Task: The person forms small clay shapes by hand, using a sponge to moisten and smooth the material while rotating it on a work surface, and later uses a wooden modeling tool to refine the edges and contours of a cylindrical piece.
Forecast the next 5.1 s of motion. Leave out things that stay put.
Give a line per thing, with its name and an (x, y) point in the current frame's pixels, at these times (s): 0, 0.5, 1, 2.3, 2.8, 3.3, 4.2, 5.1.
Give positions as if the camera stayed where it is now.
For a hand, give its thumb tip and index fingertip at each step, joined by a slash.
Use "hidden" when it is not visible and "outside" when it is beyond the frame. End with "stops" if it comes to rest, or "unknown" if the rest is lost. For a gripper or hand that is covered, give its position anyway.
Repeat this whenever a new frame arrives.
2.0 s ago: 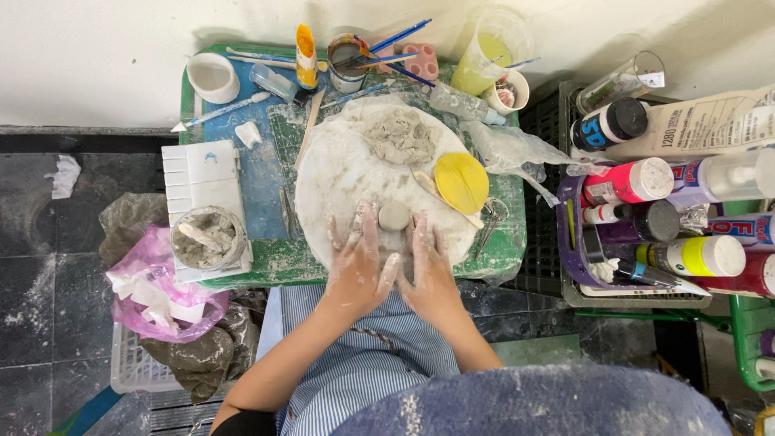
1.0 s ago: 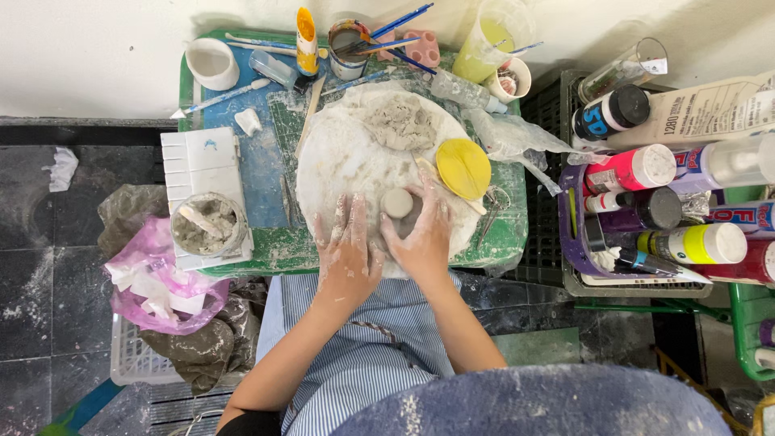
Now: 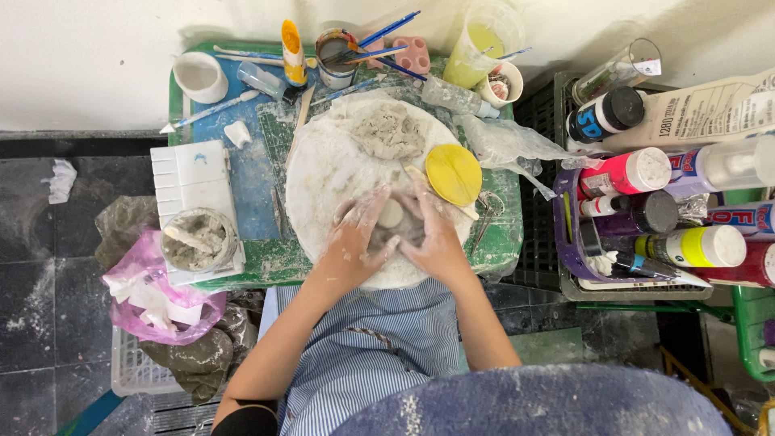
small gray clay cylinder: (390, 213) (389, 214) (389, 214) (389, 214) (389, 214) (398, 218) (405, 211) (395, 162)
wooden modeling tool: (441, 195) (441, 195) (441, 195) (426, 183) (429, 243) (413, 245) (411, 233) (423, 215)
left hand: (396, 243)/(384, 188) (334, 203)/(341, 158) (340, 203)/(339, 159) (368, 232)/(363, 193) (366, 217)/(380, 192) (384, 229)/(396, 203) (395, 242)/(383, 192) (409, 261)/(392, 205)
right hand: (402, 242)/(418, 177) (432, 171)/(415, 149) (435, 169)/(408, 152) (433, 192)/(436, 178) (448, 247)/(443, 234) (436, 264)/(425, 243) (428, 255)/(422, 231) (447, 227)/(439, 217)

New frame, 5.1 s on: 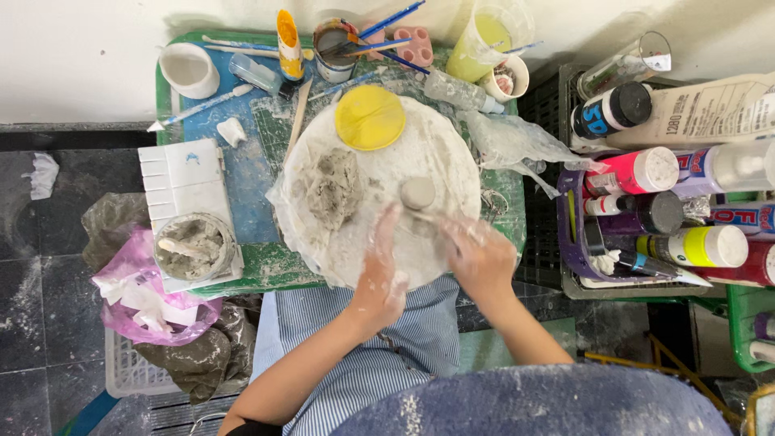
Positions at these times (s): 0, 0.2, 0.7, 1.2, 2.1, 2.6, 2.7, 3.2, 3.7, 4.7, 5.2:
small gray clay cylinder: (417, 193) (417, 193) (417, 193) (417, 193) (417, 193) (417, 193) (417, 193) (417, 193) (417, 193) (417, 193) (412, 217)
wooden modeling tool: (424, 217) (421, 219) (413, 202) (409, 193) (393, 180) (387, 189) (387, 183) (387, 181) (396, 218) (444, 213) (418, 230)
left hand: (410, 268)/(392, 209) (402, 291)/(388, 241) (369, 258)/(302, 201) (368, 276)/(298, 217) (369, 275)/(311, 222) (378, 280)/(321, 219) (378, 281)/(320, 220) (378, 283)/(320, 221) (368, 279)/(309, 214) (378, 269)/(376, 245) (404, 253)/(381, 187)
right hand: (448, 230)/(440, 220) (438, 237)/(437, 222) (431, 215)/(429, 211) (431, 209)/(428, 205) (413, 193)/(411, 190) (403, 210)/(405, 205) (402, 201)/(404, 199) (399, 200)/(401, 196) (410, 225)/(413, 219) (463, 219)/(462, 209) (435, 229)/(433, 223)

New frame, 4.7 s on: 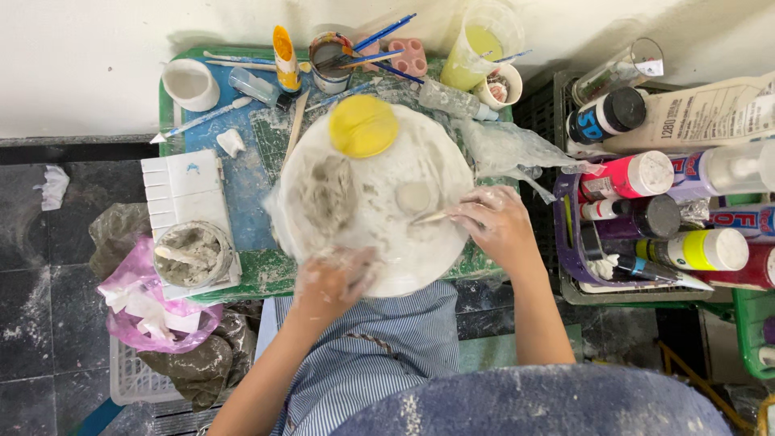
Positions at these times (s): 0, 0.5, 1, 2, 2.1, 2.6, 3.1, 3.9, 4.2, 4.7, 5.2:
small gray clay cylinder: (413, 196) (396, 216) (395, 217) (400, 241) (402, 242) (402, 249) (434, 258) (398, 268) (405, 264) (410, 277) (407, 269)
wooden modeling tool: (436, 216) (409, 231) (433, 217) (449, 206) stops
left hand: (373, 272)/(370, 248) (398, 256)/(374, 191) (399, 242)/(386, 182) (400, 258)/(394, 217) (394, 256)/(381, 212) (384, 265)/(383, 218) (418, 287)/(411, 250) (351, 217)/(404, 190) (349, 226)/(395, 188) (356, 274)/(387, 191) (422, 269)/(404, 198)
right hand: (455, 221)/(454, 212) (428, 232)/(425, 226) (444, 222)/(448, 217) (386, 256)/(405, 214) (386, 261)/(404, 219) (388, 263)/(401, 226) (479, 243)/(431, 252) (463, 272)/(405, 213) (443, 242)/(422, 197) (492, 262)/(436, 190) (499, 278)/(460, 185)

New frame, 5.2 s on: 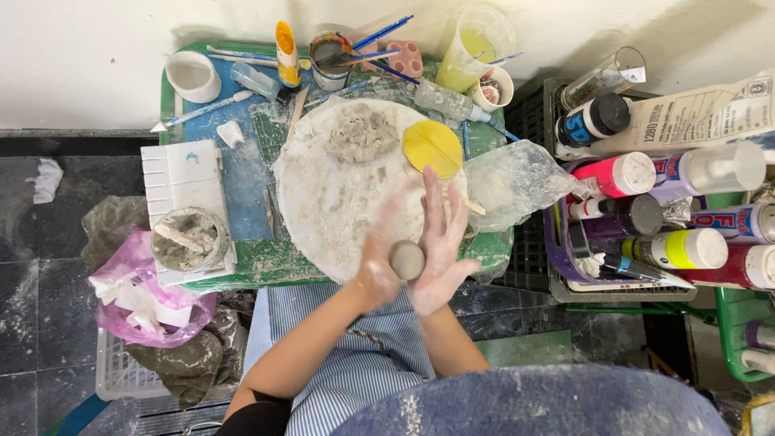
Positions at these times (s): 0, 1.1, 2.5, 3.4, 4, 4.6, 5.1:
small gray clay cylinder: (407, 260) (416, 263) (393, 262) (399, 258) (409, 261) (410, 245) (379, 234)
left hand: (422, 258)/(405, 192) (391, 265)/(413, 204) (350, 265)/(390, 185) (365, 215)/(411, 200) (395, 273)/(402, 226) (356, 217)/(391, 201) (348, 201)/(387, 181)
right hand: (498, 266)/(460, 178) (504, 284)/(481, 193) (408, 254)/(427, 190) (361, 287)/(397, 228) (369, 282)/(394, 242) (383, 253)/(402, 221) (415, 248)/(391, 185)

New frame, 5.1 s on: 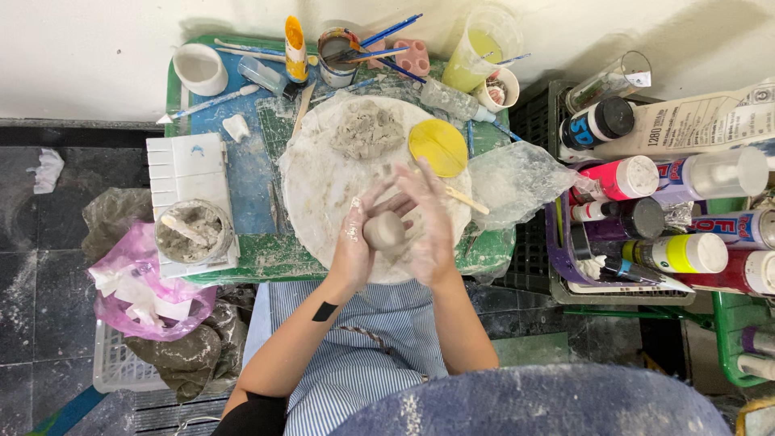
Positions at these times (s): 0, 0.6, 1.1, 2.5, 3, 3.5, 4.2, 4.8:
small gray clay cylinder: (384, 230) (395, 255) (394, 257) hidden (389, 252) (397, 258) (380, 242) (413, 220)
left hand: (354, 196)/(393, 177) (376, 237)/(383, 189) (355, 245)/(386, 178) (341, 208)/(401, 178) (396, 242)/(395, 196) (382, 230)/(375, 179) (327, 188)/(396, 173) (414, 245)/(406, 194)
right hand: (421, 243)/(398, 181) (415, 221)/(405, 175) (417, 222)/(406, 170) (362, 306)/(355, 249) (381, 273)/(371, 202) (407, 276)/(399, 188) (370, 268)/(377, 222) (403, 233)/(410, 191)

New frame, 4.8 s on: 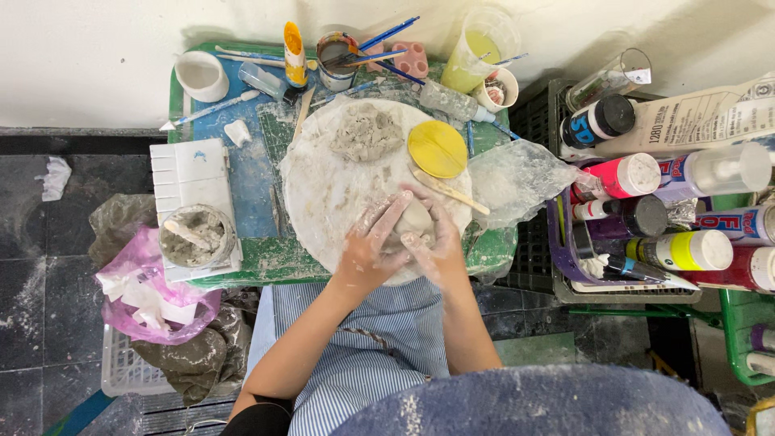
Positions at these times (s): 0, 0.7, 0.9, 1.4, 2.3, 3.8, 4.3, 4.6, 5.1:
small gray clay cylinder: (413, 222) (402, 224) (407, 226) (407, 231) (416, 219) hidden hidden (399, 203) (399, 204)
round yellow sponge: (437, 149) (437, 149) (437, 149) (437, 149) (437, 149) (437, 149) (437, 149) (441, 148) (444, 171)
left hand: (414, 247)/(405, 196) (399, 241)/(401, 205) (401, 244)/(405, 217) (407, 251)/(408, 218) (409, 248)/(395, 206) (350, 239)/(336, 185) (358, 236)/(334, 183) (378, 239)/(358, 195) (401, 226)/(390, 187)
right hand: (403, 235)/(409, 193) (392, 242)/(405, 204) (393, 246)/(411, 200) (394, 245)/(409, 205) (412, 234)/(421, 196) (350, 185)/(358, 128) (369, 183)/(373, 136) (438, 158)/(457, 113) (439, 175)/(436, 165)

